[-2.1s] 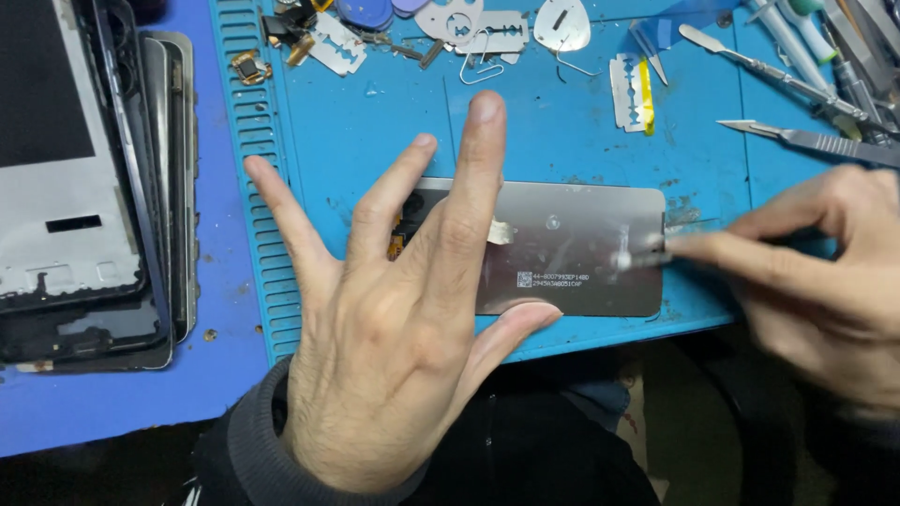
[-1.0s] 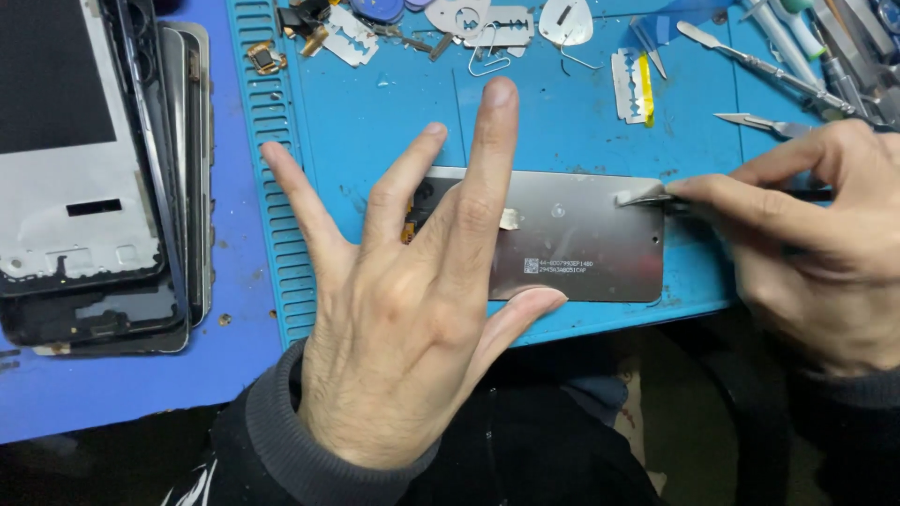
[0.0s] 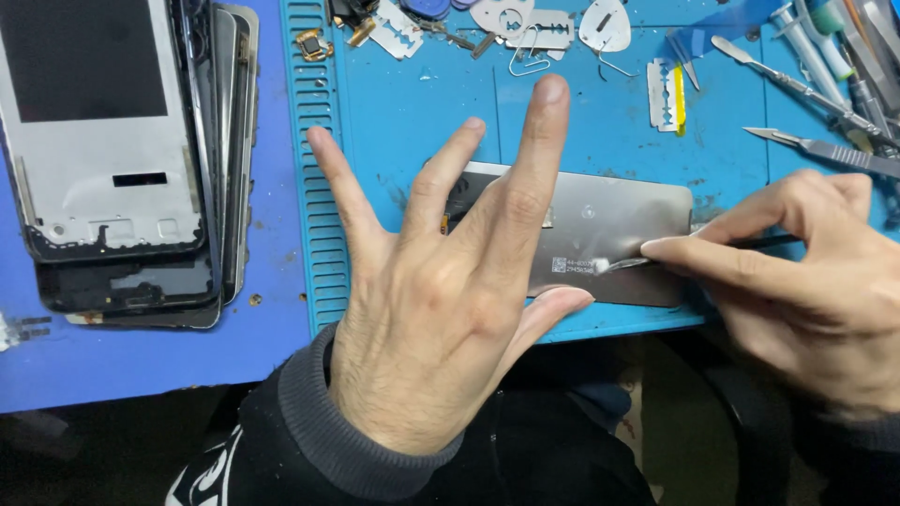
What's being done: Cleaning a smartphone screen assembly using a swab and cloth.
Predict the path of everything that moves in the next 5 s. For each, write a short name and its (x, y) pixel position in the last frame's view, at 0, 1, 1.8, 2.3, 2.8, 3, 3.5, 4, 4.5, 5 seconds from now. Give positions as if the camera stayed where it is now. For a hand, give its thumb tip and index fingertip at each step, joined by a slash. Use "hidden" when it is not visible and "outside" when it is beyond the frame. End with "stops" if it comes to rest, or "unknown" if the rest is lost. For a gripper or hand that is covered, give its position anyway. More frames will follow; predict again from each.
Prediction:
black tweezers: (710, 245) (692, 223) (708, 195) (685, 210) (668, 210) (665, 231) (682, 234) (707, 225) (663, 238) (664, 280)
small white cotton swab: (599, 266) (583, 231) (598, 194) (566, 224) (555, 230) (555, 251) (568, 248) (592, 231) (553, 246) (551, 302)
right hand: (700, 279)/(658, 253) (675, 248)/(639, 219) (710, 205)/(668, 177) (667, 256)/(622, 217) (652, 251)/(611, 212) (654, 278)/(612, 237) (677, 276)/(630, 237) (705, 253)/(651, 225) (613, 293)/(604, 238) (681, 333)/(611, 292)

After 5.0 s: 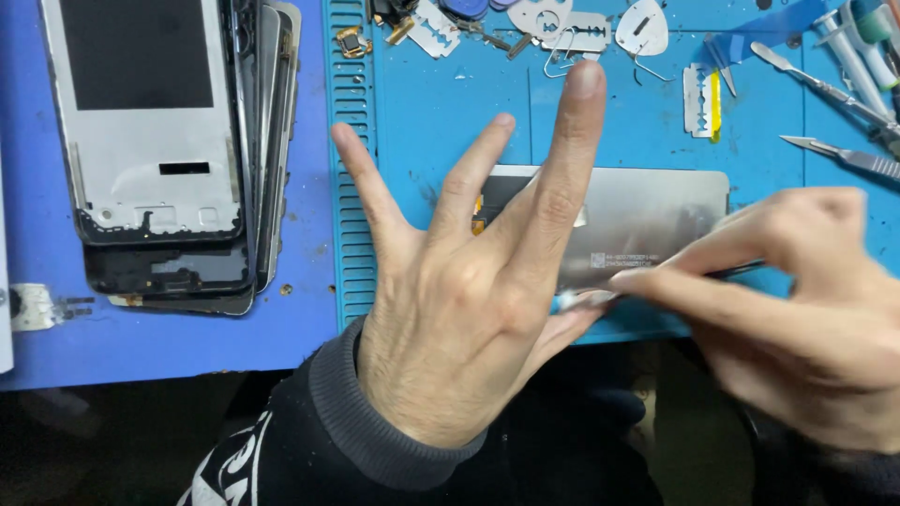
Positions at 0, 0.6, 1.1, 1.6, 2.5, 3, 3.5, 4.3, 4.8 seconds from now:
black tweezers: (682, 278) (755, 335) (872, 198) outside stops
white cloth: hidden outside outside outside outside hidden (401, 426) outside (52, 494)
clear spray bottle: hidden hidden outside outside outside outside outside (502, 255) outside
left hand: (603, 310)/(575, 111) (768, 376)/(790, 320) (787, 360)/(716, 375) (816, 365)/(798, 394) (582, 397)/(552, 402) outside/(765, 447) (359, 502)/(339, 479) outside/(32, 503) outside/(11, 470)
right hand: (697, 334)/(627, 290) (771, 362)/(760, 332) outside (806, 397)/(811, 393) outside (859, 468)/(845, 269) unknown

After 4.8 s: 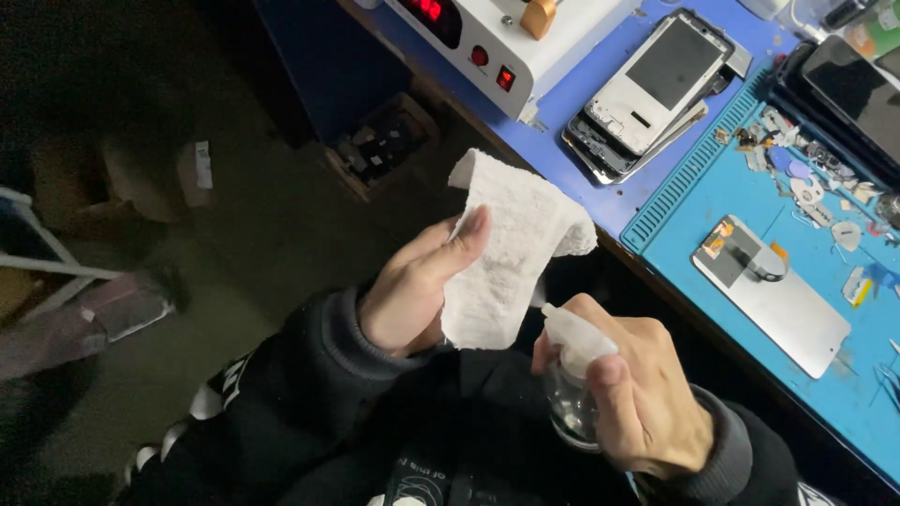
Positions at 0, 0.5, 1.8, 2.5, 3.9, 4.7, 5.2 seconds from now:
smartphone screen assembly: (771, 295) (771, 295) (771, 295) (771, 295) (881, 360) stops
white cloth: (509, 250) (525, 250) (755, 420) (697, 488) (894, 431) outside outside
clear spray bottle: (577, 382) (600, 365) hidden hidden hidden hidden hidden
left hand: (473, 238)/(490, 223) (483, 246)/(494, 232) (647, 454)/(639, 473) (639, 469)/(650, 471) (822, 418)/outside (824, 418)/outside (823, 420)/outside
right hand: (599, 350)/(542, 364) (634, 346)/(566, 298) (669, 466)/(692, 386) (697, 473)/(675, 463) (849, 473)/(859, 444) (868, 449)/(873, 417) (886, 467)/(876, 426)

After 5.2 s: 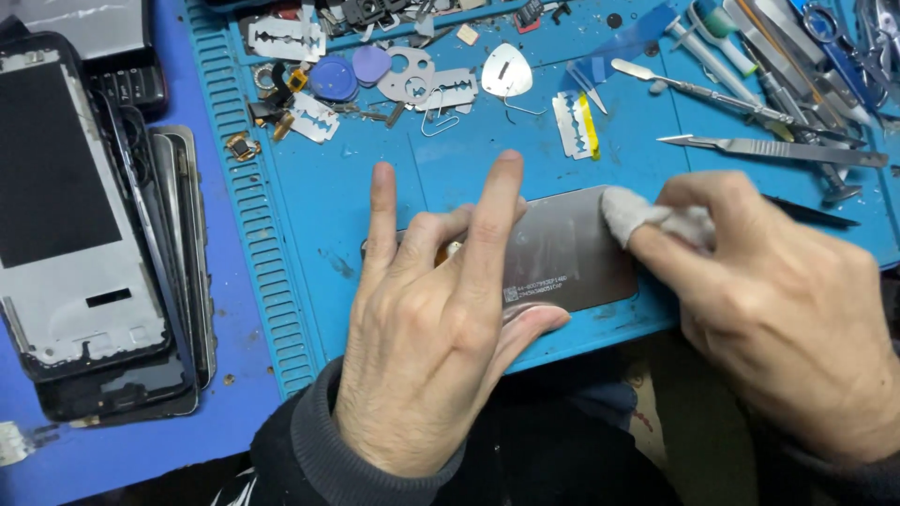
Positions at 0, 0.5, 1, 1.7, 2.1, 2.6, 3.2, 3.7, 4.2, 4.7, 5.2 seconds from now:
smartphone screen assembly: (509, 259) (508, 266) (505, 268) (480, 287) (475, 292) (473, 284) (483, 282) (480, 284) (474, 283) (464, 284) (461, 283)
white cloth: (644, 219) (625, 220) (584, 238) (538, 274) (509, 250) (533, 233) (485, 261) (498, 266) (541, 237) (536, 238) (531, 238)
left hand: (560, 326)/(500, 160) (559, 325)/(503, 162) (549, 338)/(502, 169) (470, 363)/(368, 191) (467, 364)/(379, 196) (470, 356)/(378, 188) (473, 358)/(438, 218) (453, 305)/(440, 269) (401, 308)/(398, 290) (477, 304)/(453, 227) (416, 317)/(411, 293)
right hand: (670, 253)/(624, 221) (658, 255)/(615, 211) (618, 272)/(584, 244) (578, 319)/(527, 275) (533, 288)/(504, 258) (565, 262)/(519, 223) (511, 293)/(485, 265) (526, 299)/(491, 269) (576, 270)/(542, 243) (566, 278)/(527, 238) (555, 263)/(526, 240)

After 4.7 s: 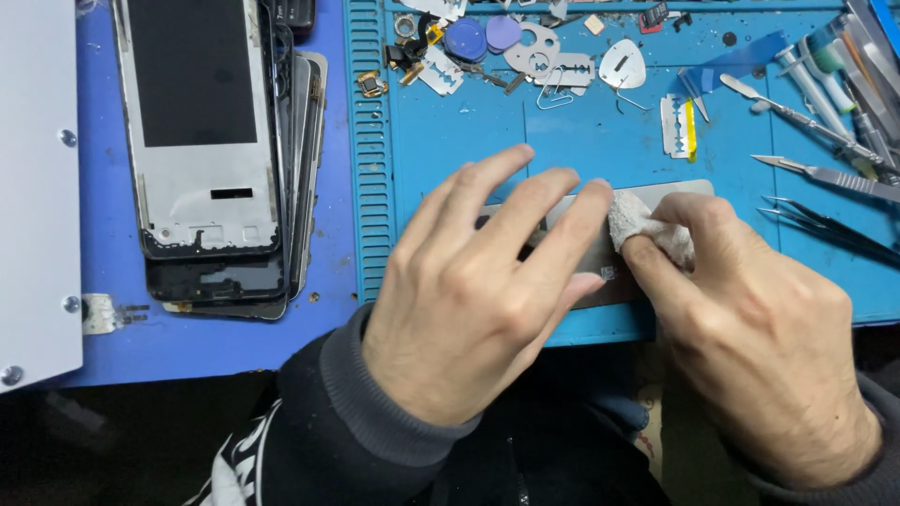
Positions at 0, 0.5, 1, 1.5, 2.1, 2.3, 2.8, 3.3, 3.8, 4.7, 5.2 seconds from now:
white cloth: (643, 226) (638, 226) (585, 225) (590, 295) (589, 284) (583, 231) (590, 231) (614, 277) (636, 290) (714, 199) (588, 215)
left hand: (590, 274)/(598, 187) (525, 274)/(531, 248) (541, 315)/(527, 239) (537, 317)/(525, 231) (544, 322)/(520, 259) (547, 322)/(519, 265) (543, 318)/(527, 235) (542, 323)/(513, 263) (545, 323)/(519, 256) (544, 319)/(525, 231) (544, 318)/(535, 207)
right hand: (666, 272)/(633, 225) (658, 255)/(632, 226) (607, 262)/(585, 229) (622, 333)/(592, 293) (632, 340)/(592, 295) (611, 282)/(584, 242) (612, 267)/(592, 239) (658, 320)/(607, 271) (681, 322)/(620, 272) (749, 213)/(715, 194) (605, 251)/(579, 199)

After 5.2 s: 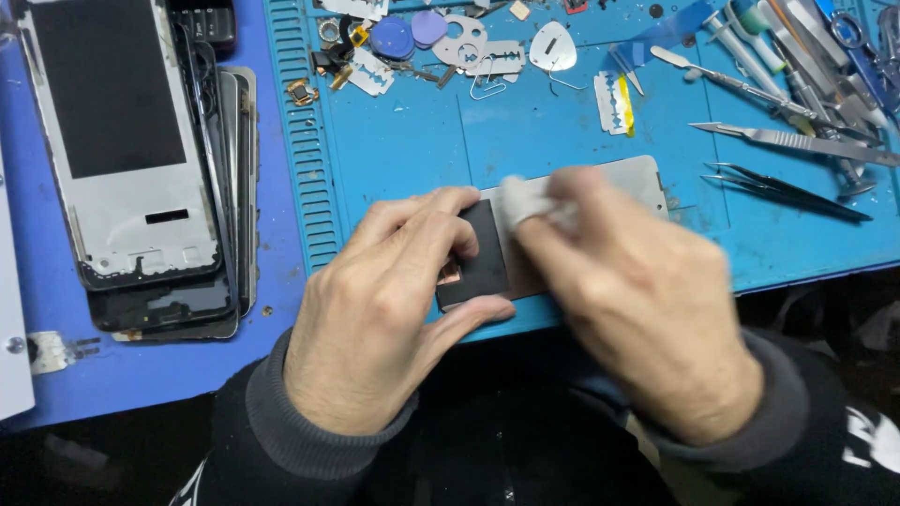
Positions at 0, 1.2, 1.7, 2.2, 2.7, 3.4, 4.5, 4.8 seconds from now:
smartphone screen assembly: (541, 233) (549, 236) (555, 233) (552, 234) (558, 228) (561, 228) (579, 249) (598, 335)
white cloth: (532, 202) (535, 259) (571, 275) (696, 252) (693, 250) (688, 237) outside outside
left hand: (498, 309)/(473, 200) (500, 312)/(479, 198) (509, 308)/(485, 198) (510, 310)/(485, 202) (516, 311)/(487, 220) (511, 309)/(495, 195) (535, 357)/(540, 198) (531, 413)/(520, 236)
right hand: (552, 236)/(521, 188) (557, 293)/(538, 265) (590, 318)/(561, 268) (712, 283)/(686, 245) (711, 278)/(686, 240) (704, 272)/(672, 218) (676, 360)/(682, 359) (638, 412)/(657, 377)

